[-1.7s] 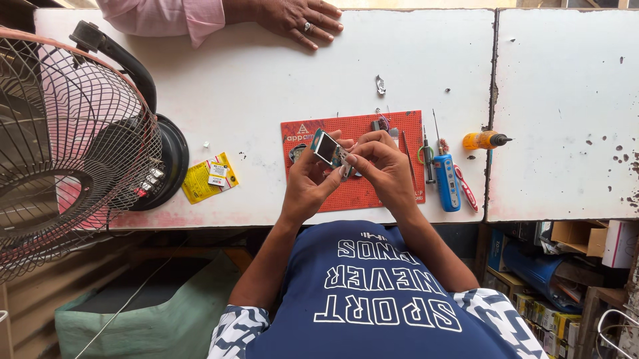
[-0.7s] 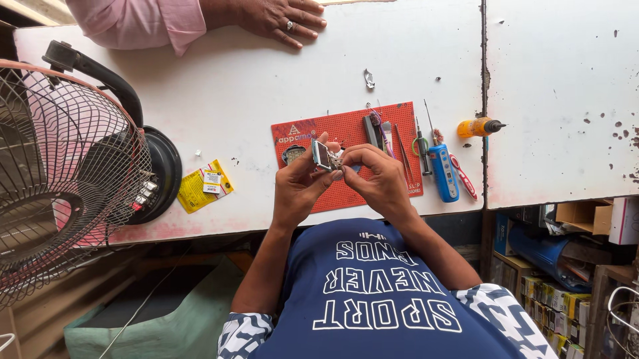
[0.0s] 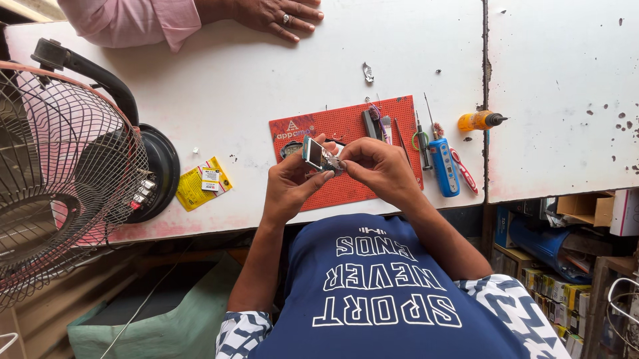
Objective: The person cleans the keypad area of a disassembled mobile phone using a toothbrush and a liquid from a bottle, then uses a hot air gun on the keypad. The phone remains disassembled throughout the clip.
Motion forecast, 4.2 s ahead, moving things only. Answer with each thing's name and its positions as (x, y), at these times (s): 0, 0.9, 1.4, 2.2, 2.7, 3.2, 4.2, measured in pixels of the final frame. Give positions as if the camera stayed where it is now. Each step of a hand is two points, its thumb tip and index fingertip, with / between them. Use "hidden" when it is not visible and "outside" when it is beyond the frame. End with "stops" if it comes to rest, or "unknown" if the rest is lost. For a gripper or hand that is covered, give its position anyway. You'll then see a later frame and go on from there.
green phone circuit board with screen: (321, 158) (316, 149) (316, 148) (322, 155) (323, 161) (317, 163) (328, 173)
white dotted keypad membrane: (335, 164) (326, 151) (325, 151) (332, 159) (336, 158) (338, 158) (339, 152)
left hand: (329, 173)/(323, 138) (327, 160)/(318, 131) (328, 160)/(319, 131) (334, 163)/(325, 133) (338, 161)/(327, 144) (334, 163)/(318, 146) (340, 163)/(330, 154)

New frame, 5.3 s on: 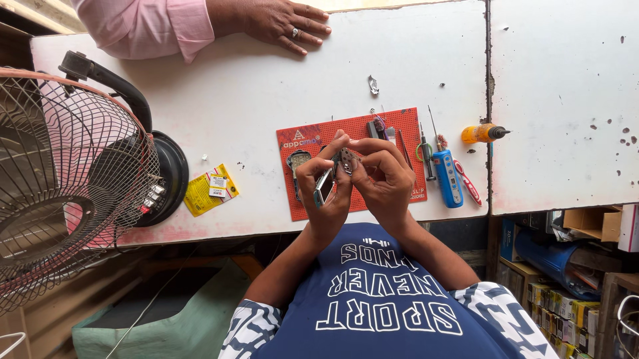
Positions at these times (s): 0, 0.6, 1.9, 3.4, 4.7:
green phone circuit board with screen: (329, 179) (327, 180) (301, 175) (306, 196) (309, 198)
white dotted keypad membrane: (346, 162) (352, 162) (454, 194) (435, 196) (433, 192)
left hand: (344, 166)/(331, 163) (345, 166)/(329, 164) (294, 158)/(303, 156) (291, 171)/(310, 176) (296, 171)/(313, 176)
right hand: (353, 161)/(359, 165) (357, 160)/(364, 167) (462, 200)/(466, 199) (427, 193)/(439, 187) (479, 225)/(470, 220)

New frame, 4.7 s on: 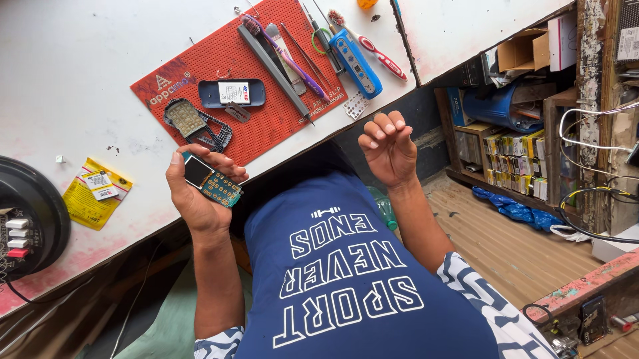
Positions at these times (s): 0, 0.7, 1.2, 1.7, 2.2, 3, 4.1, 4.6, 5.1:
green phone circuit board with screen: (210, 181) (215, 176) (221, 175) (239, 170) (239, 168) (240, 160) (175, 179) (176, 164) (175, 144)
orange squeeze bottle with black nozzle: (367, 3) (367, 3) (367, 3) (367, 3) (367, 3) (367, 3) (367, 3) outside (311, 118)
left hand: (173, 158)/(202, 153) (147, 162)/(215, 145) (157, 159)/(221, 145) (178, 151)/(232, 147) (186, 154)/(232, 151) (182, 142)/(232, 145) (109, 168)/(159, 163) (100, 145)/(160, 123) (112, 138)/(143, 95)
right hand: (410, 129)/(400, 127) (394, 109)/(382, 114) (331, 137)/(332, 131) (263, 166)/(259, 157) (254, 164)/(252, 151) (259, 156)/(257, 150) (270, 92)/(260, 85) (368, 10)/outside (312, 122)/(316, 93)

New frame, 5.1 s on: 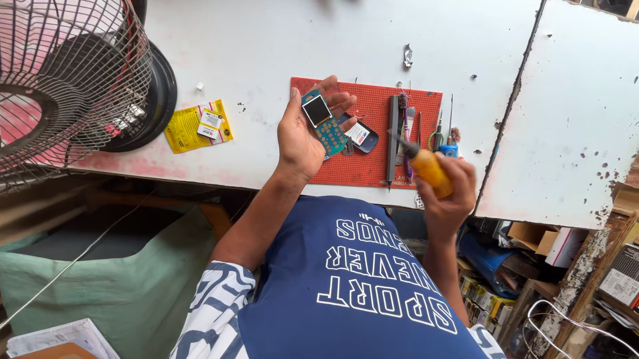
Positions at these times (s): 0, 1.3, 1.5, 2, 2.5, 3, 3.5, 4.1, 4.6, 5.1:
green phone circuit board with screen: (323, 122) (337, 123) (337, 124) (336, 123) (332, 118) (322, 120) (322, 120) (327, 118) stops
orange squeeze bottle with black nozzle: (428, 170) (384, 165) (379, 167) (373, 173) (382, 180) (465, 81) (445, 78) stops
purple toothbrush: (405, 140) (405, 140) (405, 140) (405, 140) (405, 140) (405, 140) (405, 140) (371, 157) (356, 162) (363, 152)
left hand: (292, 89)/(333, 79) (309, 90)/(351, 84) (310, 90)/(352, 84) (307, 88)/(351, 82) (303, 85)/(345, 78) (291, 85)/(334, 79) (289, 82)/(333, 76) (297, 84)/(341, 80) (300, 90)/(344, 86) (299, 91)/(340, 90)
right hand: (422, 173)/(443, 156) (379, 172)/(397, 157) (375, 174)/(392, 159) (370, 181)/(386, 164) (379, 187)/(398, 171) (448, 91)/(477, 74) (416, 142)/(422, 134) (375, 182)/(373, 161) (371, 178)/(367, 156) (369, 176)/(366, 156)

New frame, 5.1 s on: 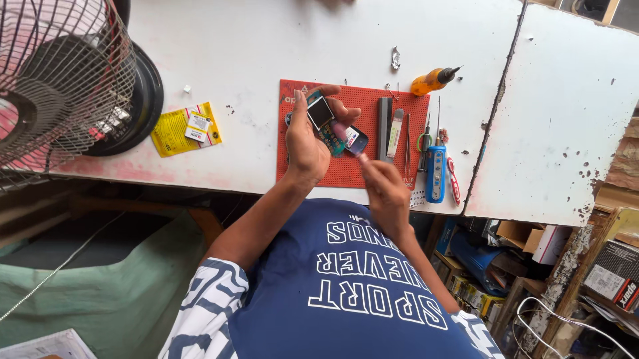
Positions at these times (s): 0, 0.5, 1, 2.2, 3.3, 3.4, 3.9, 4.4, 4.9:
green phone circuit board with screen: (326, 124) (331, 125) (331, 122) (327, 119) (335, 121) stops
purple toothbrush: (357, 155) (361, 157) (365, 150) (364, 159) (356, 158) (368, 148) (353, 165) (373, 148) (350, 167)
left hand: (294, 94)/(335, 93) (298, 91)/(338, 93) (300, 91)/(340, 95) (296, 89)/(335, 93) (302, 86)/(342, 90) (304, 86)/(344, 91) (306, 85)/(346, 91) (306, 88)/(344, 93) (306, 92)/(341, 98)

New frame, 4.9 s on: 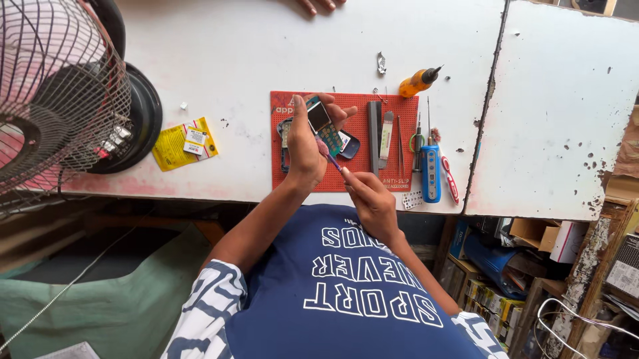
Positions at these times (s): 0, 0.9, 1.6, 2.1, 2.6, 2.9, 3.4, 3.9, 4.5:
green phone circuit board with screen: (324, 127) (317, 124) (318, 128) (315, 133) (309, 117) (314, 117) stops
orange squeeze bottle with black nozzle: (418, 82) (418, 82) (418, 82) (415, 79) (385, 175) (368, 176) (365, 176) (374, 171) (375, 169)
purple toothbrush: (340, 170) (356, 162) (398, 125) (394, 119) stops
left hand: (293, 100)/(328, 104) (284, 94)/(323, 98) (283, 93)/(321, 96) (275, 98)/(321, 102) (271, 89)/(309, 85) (277, 89)/(315, 86) (281, 91)/(319, 86) stops
right hand: (354, 182)/(352, 162) (357, 187)/(355, 167) (406, 145)/(416, 124) (401, 83)/(431, 60) (373, 179)/(398, 160) (359, 183)/(381, 165) (358, 184)/(378, 166) (365, 179)/(386, 162) (367, 174)/(389, 158)

